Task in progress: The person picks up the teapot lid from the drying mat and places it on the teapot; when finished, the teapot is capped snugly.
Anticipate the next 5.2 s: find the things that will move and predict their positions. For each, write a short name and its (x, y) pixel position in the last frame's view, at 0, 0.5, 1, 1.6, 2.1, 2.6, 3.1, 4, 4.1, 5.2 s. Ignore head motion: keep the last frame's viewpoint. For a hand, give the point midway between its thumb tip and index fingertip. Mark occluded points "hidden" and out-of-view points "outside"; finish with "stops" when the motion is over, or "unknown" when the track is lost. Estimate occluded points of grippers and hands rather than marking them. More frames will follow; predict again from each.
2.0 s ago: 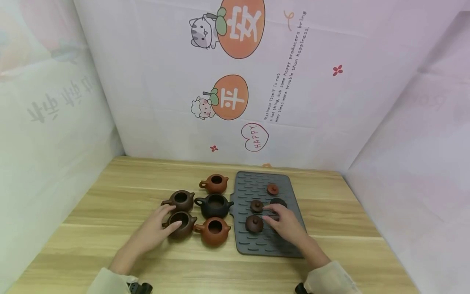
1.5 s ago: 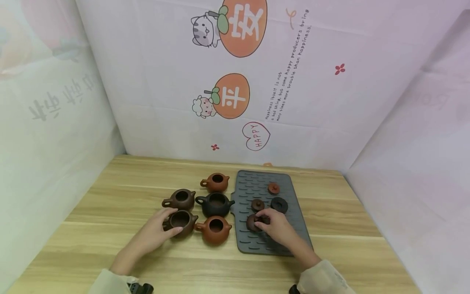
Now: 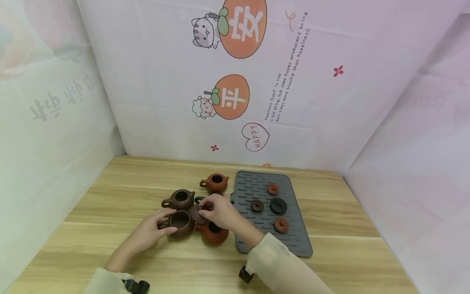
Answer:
large brown teapot lid: (198, 213) (181, 217) stops
larger red clay teapot lid: (281, 225) (281, 225) (281, 225) (281, 225) (281, 225) (281, 225) (280, 225) (259, 218) (253, 216) (215, 225)
left hand: (181, 218) (181, 219) (181, 220) (187, 213) (210, 218) (215, 222) stops
right hand: (203, 211) (186, 215) (182, 217) (210, 204) (256, 204) (284, 212) (286, 223) (263, 217) (257, 216) (220, 223)

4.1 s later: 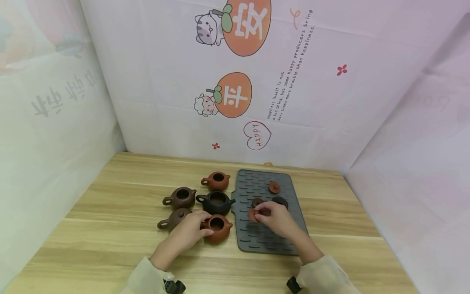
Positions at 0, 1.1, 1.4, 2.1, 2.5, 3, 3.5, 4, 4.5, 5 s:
larger red clay teapot lid: (255, 215) (216, 223) stops
small brown teapot lid: (257, 203) (257, 203) (257, 203) (258, 203) (258, 204) (257, 203) (247, 195) (223, 189) (200, 189) (185, 191)
left hand: (217, 225) (217, 224) (217, 224) (189, 194) (181, 191) (184, 195) stops
right hand: (259, 215) (222, 221) (221, 221) (252, 202) (262, 200) (262, 203) (252, 196) (228, 188) (205, 188) (191, 189)

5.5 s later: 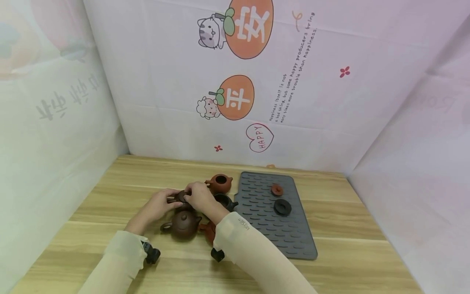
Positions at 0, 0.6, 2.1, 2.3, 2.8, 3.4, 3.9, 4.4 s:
black teapot lid: (283, 207) (283, 207) (282, 207) (281, 207) (282, 207) (272, 200) (253, 194) (234, 194)
left hand: (187, 198) (187, 197) (220, 201) stops
right hand: (188, 195) (213, 188) (291, 202) (289, 205) (288, 205) (279, 200) (259, 194) (240, 193)

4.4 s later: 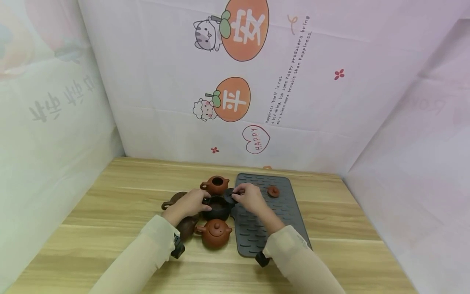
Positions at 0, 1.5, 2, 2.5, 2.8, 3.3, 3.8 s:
black teapot lid: (231, 196) (217, 204) stops
small red clay teapot lid: (273, 192) (273, 192) (273, 192) (273, 191) (272, 191) (270, 189) (256, 183)
left hand: (217, 203) (219, 185) stops
right hand: (237, 195) (245, 195) (277, 189) (279, 191) (279, 190) (276, 188) (261, 183)

